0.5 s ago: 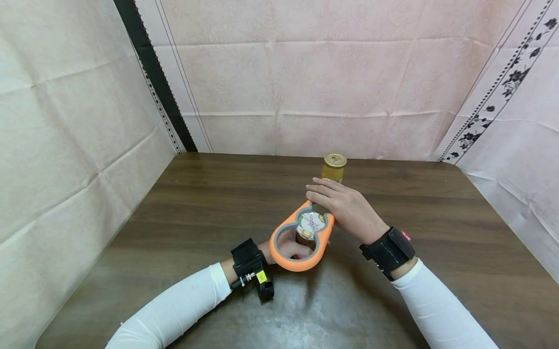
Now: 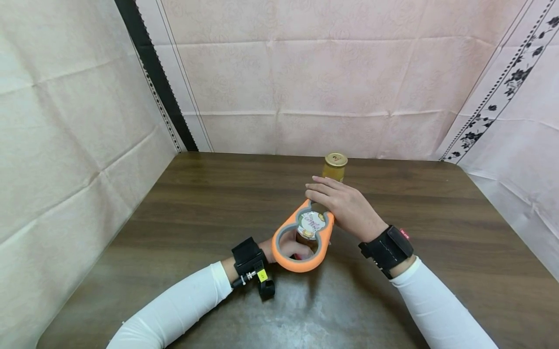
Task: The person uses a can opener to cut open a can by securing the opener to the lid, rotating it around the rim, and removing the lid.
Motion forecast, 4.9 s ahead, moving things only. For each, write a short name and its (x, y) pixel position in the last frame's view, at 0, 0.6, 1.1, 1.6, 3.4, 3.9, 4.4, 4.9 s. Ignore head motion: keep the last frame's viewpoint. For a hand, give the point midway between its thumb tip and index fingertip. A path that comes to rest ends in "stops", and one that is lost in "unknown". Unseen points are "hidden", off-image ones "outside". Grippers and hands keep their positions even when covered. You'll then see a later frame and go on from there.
left hand: (319, 241) (317, 231) (318, 230) (322, 226) (318, 221) unknown

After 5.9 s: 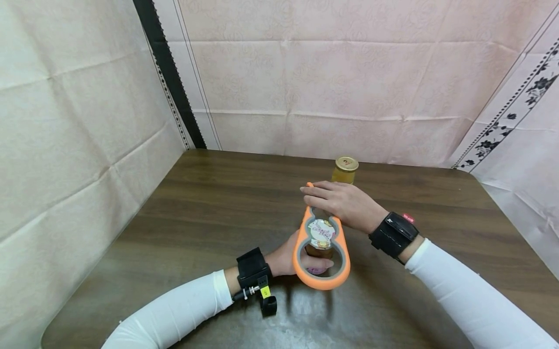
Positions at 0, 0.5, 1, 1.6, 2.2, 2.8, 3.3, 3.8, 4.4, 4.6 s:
orange and gray jar opener: (321, 238) (321, 237) (322, 238) (322, 238) (322, 237) (311, 233) (309, 233) (307, 230) (306, 218) (307, 213)
round white patterned jar lid: (321, 232) (321, 232) (321, 232) (321, 231) (321, 231) (310, 227) (309, 227) (308, 224) (308, 216) (307, 210)
left hand: (331, 233) (332, 248) stops

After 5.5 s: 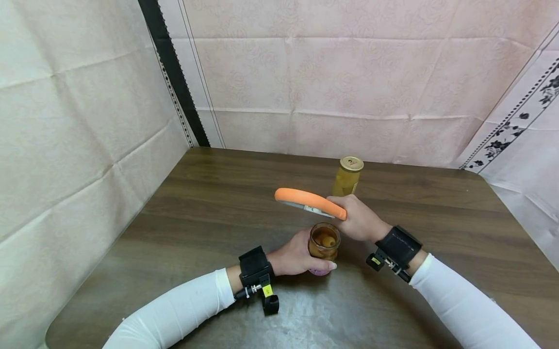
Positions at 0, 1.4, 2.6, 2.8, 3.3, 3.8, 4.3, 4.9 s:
orange and gray jar opener: (316, 204) (331, 203) (345, 204) (346, 206) (350, 209) (356, 208) (360, 207) (365, 210)
small glass jar with brown fruit and pink label: (323, 248) (322, 248) (321, 248) (321, 248) (320, 247) (317, 243) (311, 233) (304, 222)
round white patterned jar lid: (318, 210) (332, 212) (345, 211) (346, 211) (350, 214) (357, 212) (361, 210) (365, 213)
left hand: (333, 248) (334, 250) (333, 253) (333, 253) (331, 251) (329, 247) (323, 236) (315, 223)
right hand: (324, 216) (340, 225) (349, 230) (349, 231) (350, 234) (354, 236) (355, 234) (357, 239)

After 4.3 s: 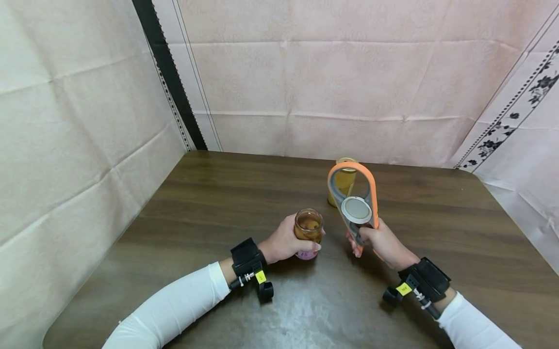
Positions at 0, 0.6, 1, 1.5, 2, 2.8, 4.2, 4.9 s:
orange and gray jar opener: (355, 207) (360, 210) (366, 213) (366, 213) (365, 214) (361, 216) (357, 220) (356, 220)
small glass jar with brown fruit and pink label: (307, 234) (301, 222) (296, 217) (293, 210) (292, 205) (290, 195) (289, 185) (288, 183)
round white patterned jar lid: (356, 209) (360, 213) (367, 215) (367, 215) (365, 216) (361, 217) (357, 220) (356, 220)
left hand: (319, 236) (311, 223) (307, 216) (304, 208) (303, 201) (299, 188) (295, 176) (293, 174)
right hand: (351, 233) (353, 238) (358, 244) (358, 244) (357, 245) (356, 248) (352, 250) (352, 252)

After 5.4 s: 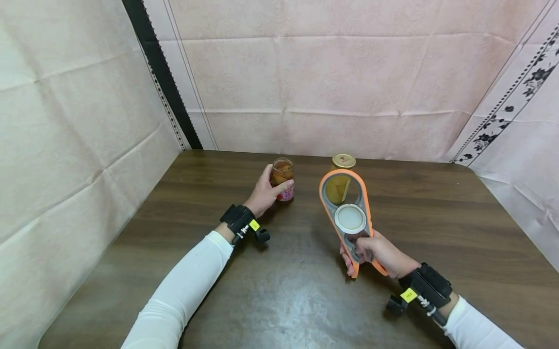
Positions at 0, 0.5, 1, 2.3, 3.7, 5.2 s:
orange and gray jar opener: (349, 218) (348, 220) (346, 223) (324, 246) stops
round white patterned jar lid: (349, 218) (348, 220) (345, 222) (323, 243) (324, 247) (328, 245)
right hand: (347, 250) (345, 252) (343, 253) (339, 276) (337, 271) (341, 254)

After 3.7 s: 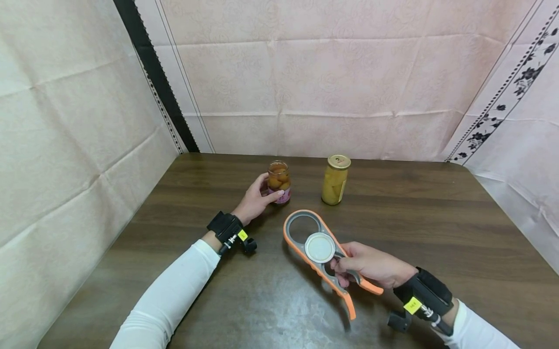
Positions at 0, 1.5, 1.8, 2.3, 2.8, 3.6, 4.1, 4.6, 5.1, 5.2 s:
orange and gray jar opener: (321, 251) (322, 249) (322, 251) (325, 244) (327, 240) (323, 241) (321, 246) stops
round white patterned jar lid: (320, 247) (324, 245) (325, 249) (326, 237) (328, 233) (324, 235) (321, 241) stops
right hand: (334, 271) (337, 254) (334, 250) (344, 244) (343, 250) (343, 257) (341, 261) stops

